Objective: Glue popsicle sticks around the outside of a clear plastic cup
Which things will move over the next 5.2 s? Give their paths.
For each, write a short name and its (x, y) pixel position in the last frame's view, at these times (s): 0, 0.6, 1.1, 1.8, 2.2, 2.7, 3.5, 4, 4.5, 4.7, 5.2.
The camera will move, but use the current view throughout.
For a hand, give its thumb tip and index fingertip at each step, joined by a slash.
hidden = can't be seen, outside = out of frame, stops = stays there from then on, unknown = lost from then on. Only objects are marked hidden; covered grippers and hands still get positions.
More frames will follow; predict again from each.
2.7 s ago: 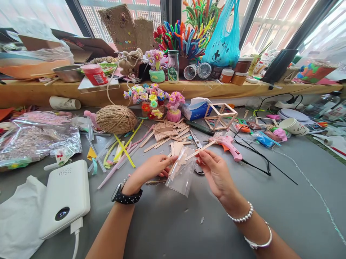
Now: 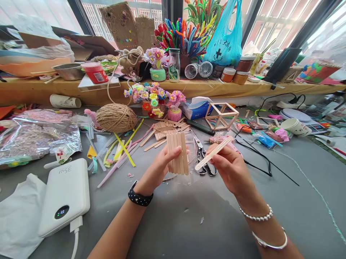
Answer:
wooden popsicle stick: (213, 153) (204, 157) (205, 156) (204, 154) (203, 153) (202, 153) (199, 154) (197, 153) stops
left hand: (180, 146)/(185, 144) (182, 146)/(184, 143) (184, 146)/(185, 142) (185, 147)/(185, 144) (186, 147)/(184, 143) (187, 147)/(183, 143) (189, 148)/(184, 143) stops
right hand: (211, 156)/(207, 154) (202, 161)/(201, 161) (202, 160)/(203, 161) (201, 157)/(202, 158) (200, 157)/(200, 158) (201, 157)/(200, 157) (199, 158)/(199, 159) (200, 159)/(198, 159) (201, 157)/(199, 158) stops

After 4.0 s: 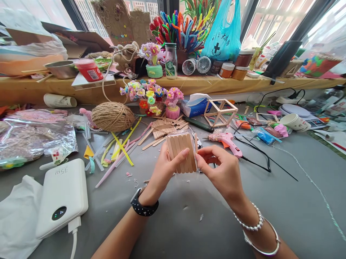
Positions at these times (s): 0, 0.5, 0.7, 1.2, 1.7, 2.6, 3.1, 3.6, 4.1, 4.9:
clear plastic cup with popsicle sticks: (183, 152) (183, 152) (183, 152) (183, 152) (193, 166) (195, 169) stops
wooden popsicle stick: (195, 151) (195, 151) (194, 151) (194, 150) (197, 161) (199, 166) stops
left hand: (188, 148)/(181, 139) (188, 149)/(182, 139) (188, 148)/(181, 139) (186, 148)/(183, 140) (184, 151)/(198, 147) (189, 155)/(202, 152) (190, 155)/(198, 146) (191, 156)/(201, 149) (190, 156)/(200, 148) (191, 153)/(198, 146)
right hand: (198, 157)/(197, 157) (199, 155)/(197, 156) (199, 154)/(197, 155) (197, 154)/(198, 155) (202, 203)/(212, 130) (195, 199)/(208, 135) (195, 201)/(205, 136) (196, 197)/(208, 136) (194, 203)/(214, 133) (195, 198)/(210, 134)

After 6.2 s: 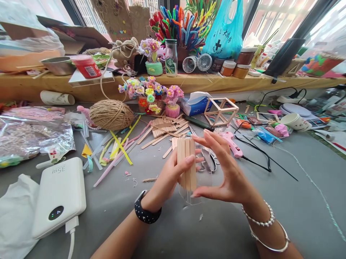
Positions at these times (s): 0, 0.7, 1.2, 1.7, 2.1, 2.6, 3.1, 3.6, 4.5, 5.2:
clear plastic cup with popsicle sticks: (191, 168) (190, 167) (190, 169) (190, 170) (190, 170) (189, 169) (190, 170) (190, 172) (187, 157) (199, 172)
left hand: (194, 154)/(194, 141) (194, 155)/(193, 142) (195, 158)/(193, 142) (191, 161)/(189, 142) (197, 157)/(194, 145) (195, 156)/(192, 145) (196, 156)/(195, 148) (196, 161)/(194, 147) (196, 174)/(177, 136) (201, 198)/(189, 149)
right hand: (191, 196)/(203, 136) (190, 192)/(200, 137) (192, 195)/(204, 139) (198, 227)/(217, 138) (191, 202)/(196, 138) (188, 195)/(194, 139) (185, 195)/(195, 139) (186, 202)/(195, 142) (207, 187)/(206, 137) (210, 216)/(205, 146)

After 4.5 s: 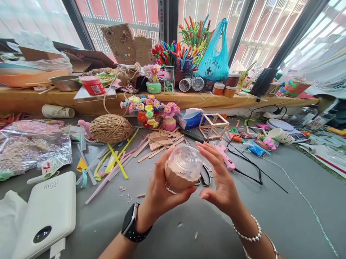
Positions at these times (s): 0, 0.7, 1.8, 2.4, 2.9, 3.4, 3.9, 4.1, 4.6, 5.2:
clear plastic cup with popsicle sticks: (183, 170) (194, 184) (185, 180) (166, 159) (146, 152) (164, 156) (177, 167) (178, 170) (181, 179) (178, 173)
wooden popsicle stick: hidden hidden (183, 180) (167, 160) (143, 150) (165, 155) (179, 165) (181, 168) (175, 171) (173, 167)
left hand: (192, 187)/(173, 150) (196, 213)/(184, 162) (183, 172)/(183, 154) (163, 153)/(167, 145) (138, 145)/(143, 141) (159, 150)/(165, 146) (179, 157)/(179, 152) (180, 159)/(180, 153) (174, 160)/(185, 154) (173, 157)/(183, 154)
right hand: (201, 199)/(199, 151) (203, 227)/(198, 159) (206, 166)/(202, 151) (233, 150)/(228, 164) (218, 154)/(218, 160) (216, 153)/(213, 161) (198, 164)/(198, 156) (189, 170)/(193, 173) (204, 158)/(205, 170) (220, 157)/(219, 176)

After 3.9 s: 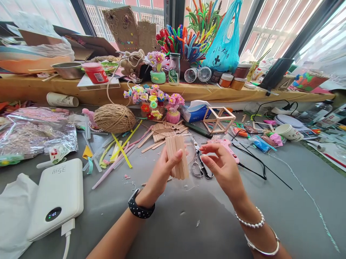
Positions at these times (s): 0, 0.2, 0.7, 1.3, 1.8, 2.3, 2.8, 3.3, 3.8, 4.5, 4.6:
clear plastic cup with popsicle sticks: (181, 158) (182, 161) (184, 170) (181, 165) (182, 164) (182, 163) (135, 142) (180, 163) (189, 173) (194, 176) (193, 175)
wooden popsicle stick: (183, 157) (185, 159) (179, 162) (177, 158) (178, 159) (178, 158) (176, 158) (174, 158) (191, 171) (195, 172) (195, 172)
left hand: (183, 149)/(183, 144) (184, 150)/(184, 145) (178, 150)/(189, 146) (177, 148)/(187, 146) (178, 147)/(184, 144) (179, 147)/(184, 146) (118, 131)/(149, 125) (173, 146)/(179, 141) (189, 157)/(189, 145) (192, 166)/(194, 150) (191, 166)/(195, 151)
right hand: (202, 156)/(202, 149) (193, 161)/(197, 165) (209, 151)/(209, 163) (227, 150)/(224, 169) (192, 162)/(197, 170) (235, 141)/(231, 159) (223, 140)/(224, 153) (212, 169)/(209, 140) (188, 203)/(201, 144) (191, 205)/(207, 142) (191, 204)/(206, 142)

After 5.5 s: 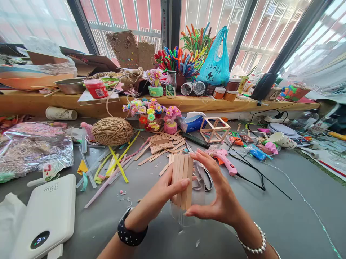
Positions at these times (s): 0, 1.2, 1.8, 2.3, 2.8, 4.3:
clear plastic cup with popsicle sticks: (187, 186) (184, 188) (185, 189) (184, 188) (184, 188) (177, 165)
left hand: (187, 179)/(187, 158) (189, 173)/(188, 160) (185, 169)/(189, 161) (186, 169)/(188, 160) (186, 168)/(188, 160) (187, 174)/(170, 152)
right hand: (184, 214)/(196, 157) (182, 214)/(195, 159) (181, 215)/(192, 163) (179, 216)/(194, 162) (180, 216)/(194, 162) (206, 167)/(201, 166)

